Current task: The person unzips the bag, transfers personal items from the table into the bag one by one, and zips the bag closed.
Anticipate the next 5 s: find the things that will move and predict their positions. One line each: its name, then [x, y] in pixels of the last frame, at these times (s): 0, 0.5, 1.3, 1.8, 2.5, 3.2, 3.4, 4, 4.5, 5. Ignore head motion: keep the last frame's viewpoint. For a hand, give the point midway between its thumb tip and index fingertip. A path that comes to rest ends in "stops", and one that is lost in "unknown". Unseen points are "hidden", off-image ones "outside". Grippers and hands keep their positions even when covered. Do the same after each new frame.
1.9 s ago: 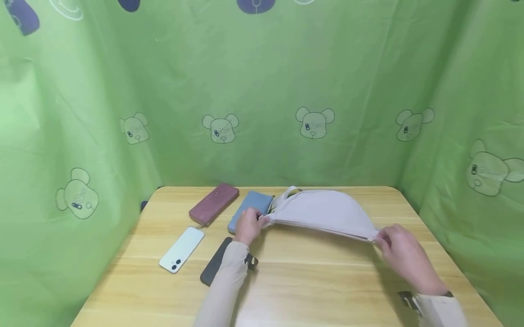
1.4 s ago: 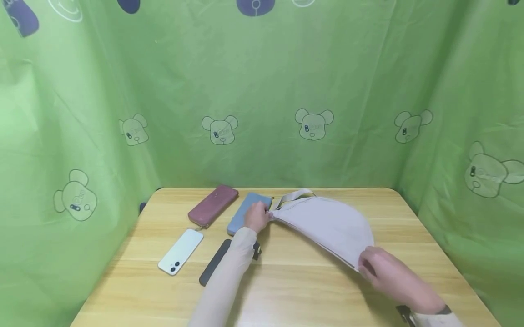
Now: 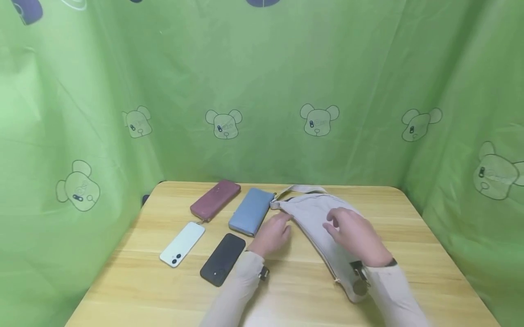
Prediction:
left hand: [303, 220] [319, 241] [328, 252] [329, 255] [338, 265] [333, 262] [328, 249] [263, 199] [252, 208] [253, 213]
right hand: [337, 223] [332, 236] [335, 232] [339, 224] [345, 220] stops

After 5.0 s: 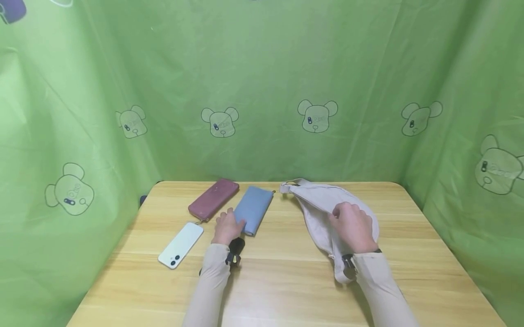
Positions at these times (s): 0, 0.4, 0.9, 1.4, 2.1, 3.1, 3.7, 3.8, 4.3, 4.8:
blue wallet: [252, 210] [252, 211] [251, 212] [253, 213] [256, 210] [279, 220] [295, 225] [297, 225] [308, 227] [307, 228]
left hand: [251, 213] [252, 213] [252, 214] [254, 216] [258, 212] [277, 218] [293, 222] [296, 222] [306, 226] [313, 231]
right hand: [344, 215] [344, 216] [345, 216] [345, 216] [344, 216] [343, 216] [339, 217] [339, 217] [335, 218] [331, 221]

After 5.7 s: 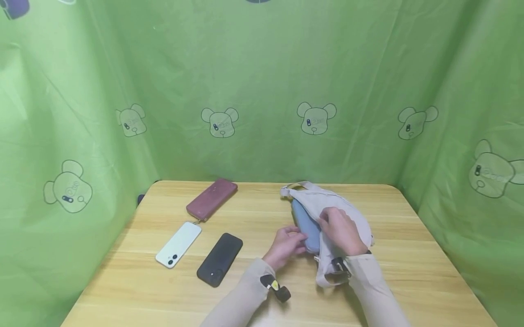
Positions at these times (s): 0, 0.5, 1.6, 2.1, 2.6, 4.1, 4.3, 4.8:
blue wallet: [308, 228] [311, 229] [315, 228] [315, 230] stops
left hand: [318, 232] [323, 232] [329, 230] [330, 237] [320, 233] [224, 202] [226, 206] [224, 210]

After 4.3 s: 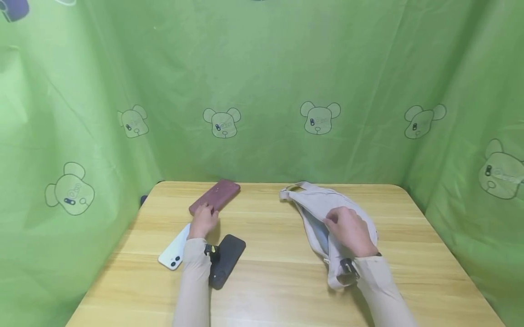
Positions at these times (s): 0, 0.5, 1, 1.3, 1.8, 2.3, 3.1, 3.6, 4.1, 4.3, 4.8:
maroon wallet: [215, 200] [217, 205] [218, 206] [217, 207] [219, 208] [220, 208] [223, 206] [226, 204] [230, 204] [232, 204] [239, 205]
left hand: [228, 207] [227, 211] [218, 209] [219, 212] [223, 214] [222, 211] [227, 211] [229, 211] [233, 209] [235, 209] [241, 209]

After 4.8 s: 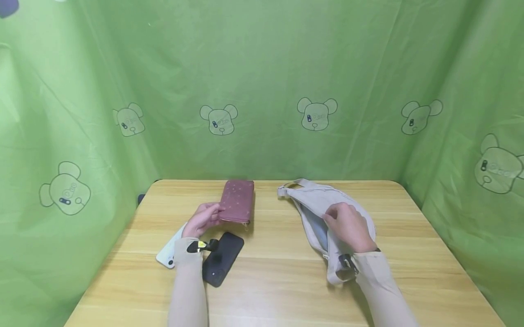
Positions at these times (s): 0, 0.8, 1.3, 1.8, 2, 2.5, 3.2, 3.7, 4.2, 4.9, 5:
maroon wallet: [237, 203] [246, 204] [255, 208] [265, 214] [269, 217] [279, 223] [287, 220] [298, 219] [304, 221] stops
left hand: [239, 207] [247, 209] [254, 210] [263, 214] [267, 216] [276, 220] [285, 219] [297, 221] [304, 223] [311, 226] [312, 227]

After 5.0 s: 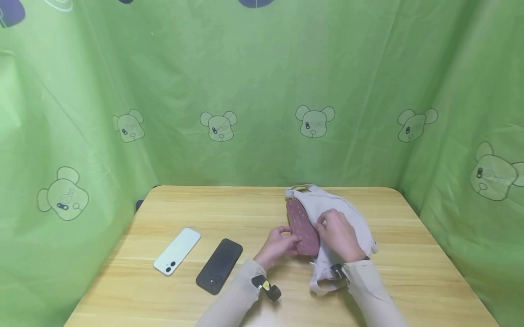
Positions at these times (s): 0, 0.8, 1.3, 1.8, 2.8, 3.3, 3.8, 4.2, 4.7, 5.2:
maroon wallet: [303, 228] [305, 229] [306, 229] [310, 232] [311, 233] [311, 233] [314, 233] stops
left hand: [311, 233] [316, 235] [319, 235] [326, 232] [323, 231] [323, 230] [324, 230] [319, 228] [281, 214] [208, 201]
right hand: [329, 224] [329, 214] [327, 213] [327, 218] [328, 220] [327, 220] [330, 218] stops

